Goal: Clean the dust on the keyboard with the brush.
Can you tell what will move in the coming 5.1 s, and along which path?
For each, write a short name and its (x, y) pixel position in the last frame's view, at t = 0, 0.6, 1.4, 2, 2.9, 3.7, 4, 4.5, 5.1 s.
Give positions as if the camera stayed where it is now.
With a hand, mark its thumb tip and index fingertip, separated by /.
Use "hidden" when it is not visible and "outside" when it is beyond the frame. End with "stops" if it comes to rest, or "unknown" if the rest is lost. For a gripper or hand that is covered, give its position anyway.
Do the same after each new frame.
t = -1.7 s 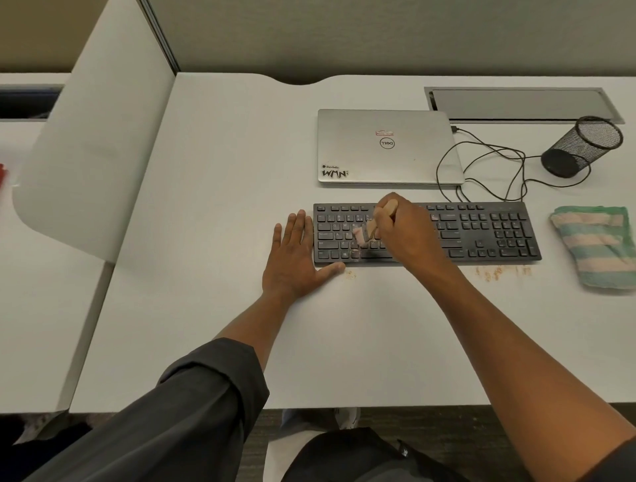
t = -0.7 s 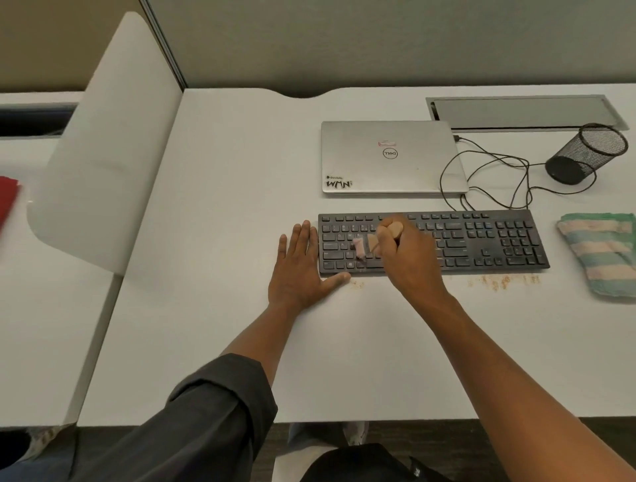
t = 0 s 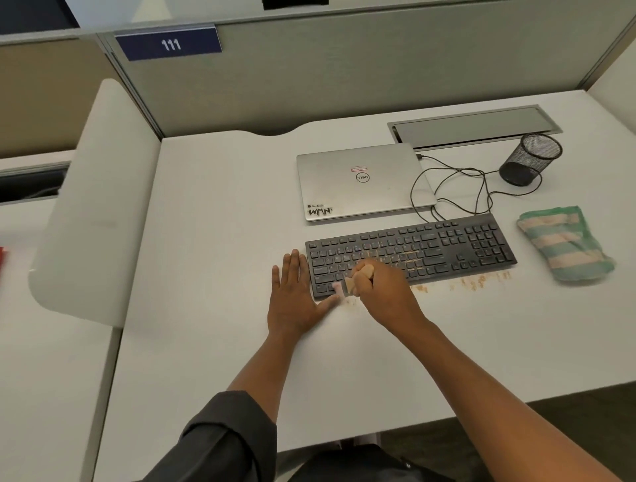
small wooden-handled paintbrush: (351, 284) (344, 247) (352, 249) (375, 251) (368, 269) (365, 276) (357, 279) (358, 273) (350, 259)
right hand: (360, 275)/(353, 281) (353, 243)/(346, 248) (360, 233)/(353, 243) (384, 232)/(380, 241) (373, 247)/(370, 257) (374, 254)/(370, 267) (364, 261)/(360, 274) (364, 251)/(359, 262) (358, 253)/(349, 255)

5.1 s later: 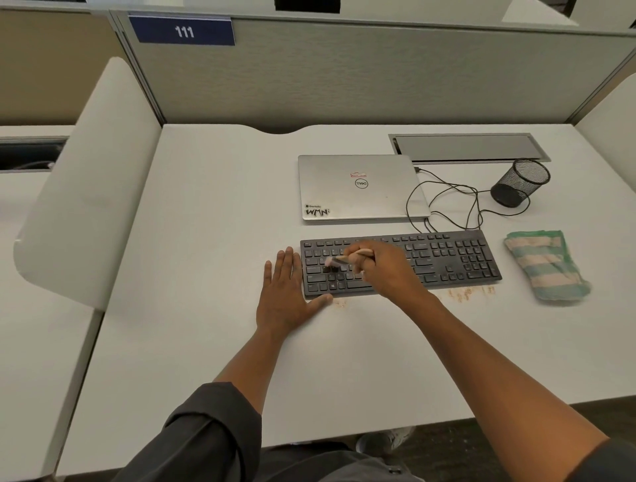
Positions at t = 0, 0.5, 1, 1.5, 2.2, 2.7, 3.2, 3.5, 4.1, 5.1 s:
small wooden-handled paintbrush: (345, 259) (341, 270) (347, 269) (343, 261) (364, 250) (358, 258) (372, 249) (369, 247) (369, 248) (368, 237)
right hand: (353, 255)/(345, 256) (338, 270)/(334, 268) (364, 285)/(350, 263) (356, 280)/(342, 254) (364, 261)/(358, 243) (341, 267)/(350, 261) (373, 258)/(371, 251) (365, 249)/(367, 250) (377, 242)/(369, 247) (375, 227)/(372, 232)

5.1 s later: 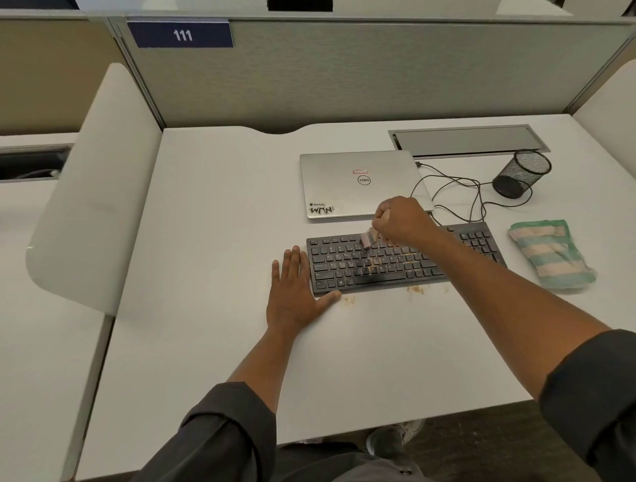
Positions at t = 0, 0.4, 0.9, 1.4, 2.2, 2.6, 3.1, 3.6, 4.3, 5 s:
small wooden-handled paintbrush: (375, 233) (373, 231) (378, 221) (384, 232) (384, 236) (379, 236) (378, 249) (368, 254) (358, 270) (355, 257)
right hand: (381, 222)/(378, 228) (378, 220)/(376, 225) (382, 217)/(379, 220) (390, 222)/(387, 228) (386, 230)/(385, 231) (386, 229)/(382, 235) (385, 241)/(381, 246) (372, 249)/(367, 250) (361, 264)/(357, 266) (360, 255)/(355, 256)

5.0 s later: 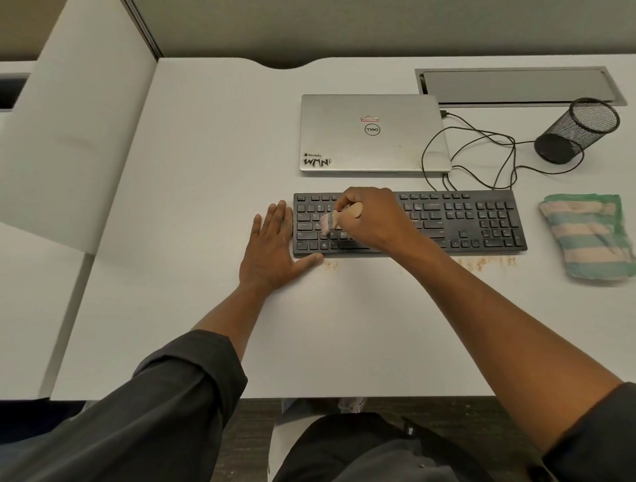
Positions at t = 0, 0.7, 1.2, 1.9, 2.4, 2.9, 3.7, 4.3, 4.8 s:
small wooden-handled paintbrush: (336, 219) (336, 238) (328, 216) (321, 213) (355, 219) (376, 204) (373, 217) (380, 203) (378, 204)
right hand: (341, 216)/(336, 217) (338, 225)/(337, 230) (331, 203)/(331, 207) (325, 201)/(322, 207) (361, 203)/(358, 207) (384, 189)/(381, 191) (378, 194)/(376, 201) (384, 187)/(387, 189) (383, 192)/(384, 196)

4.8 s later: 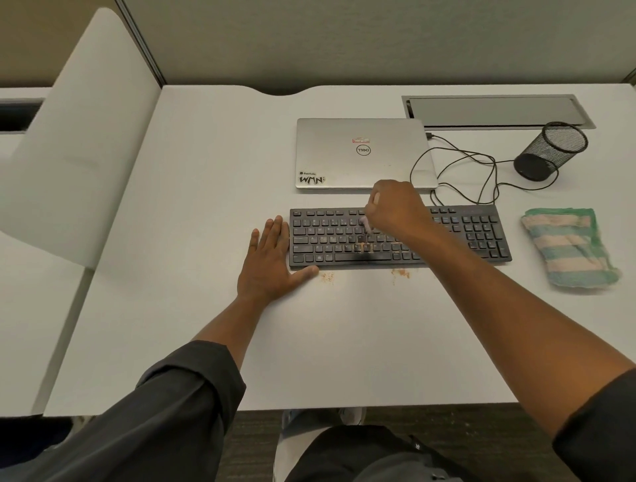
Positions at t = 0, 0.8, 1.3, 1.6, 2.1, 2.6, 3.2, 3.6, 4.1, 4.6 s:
small wooden-handled paintbrush: (370, 218) (369, 227) (364, 220) (363, 238) (366, 248) (363, 237) (346, 229) (348, 227) (346, 230) (345, 235)
right hand: (374, 206)/(375, 210) (371, 213)/(372, 221) (364, 216)/(361, 218) (363, 236)/(358, 242) (364, 250)/(359, 249) (371, 226)/(363, 234) (350, 219)/(346, 226) (353, 221)/(349, 221) (353, 221)/(352, 227) (350, 218)/(351, 233)

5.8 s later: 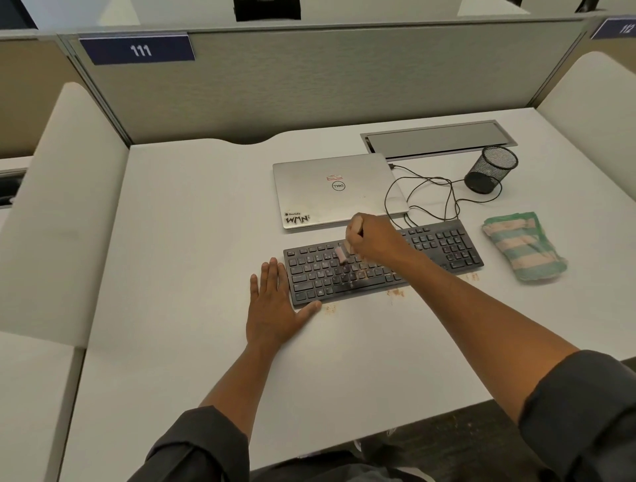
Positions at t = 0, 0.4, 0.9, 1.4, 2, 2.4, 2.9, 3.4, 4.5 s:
small wooden-handled paintbrush: (348, 245) (348, 249) (351, 255) (358, 266) (370, 271) (368, 269) (364, 265) (375, 258) (359, 251)
right hand: (355, 232)/(352, 240) (353, 232)/(350, 238) (356, 241)/(354, 249) (363, 254)/(363, 261) (378, 260)/(375, 267) (375, 261)/(365, 264) (365, 253)/(366, 259) (377, 249)/(375, 254) (365, 245)/(364, 247)

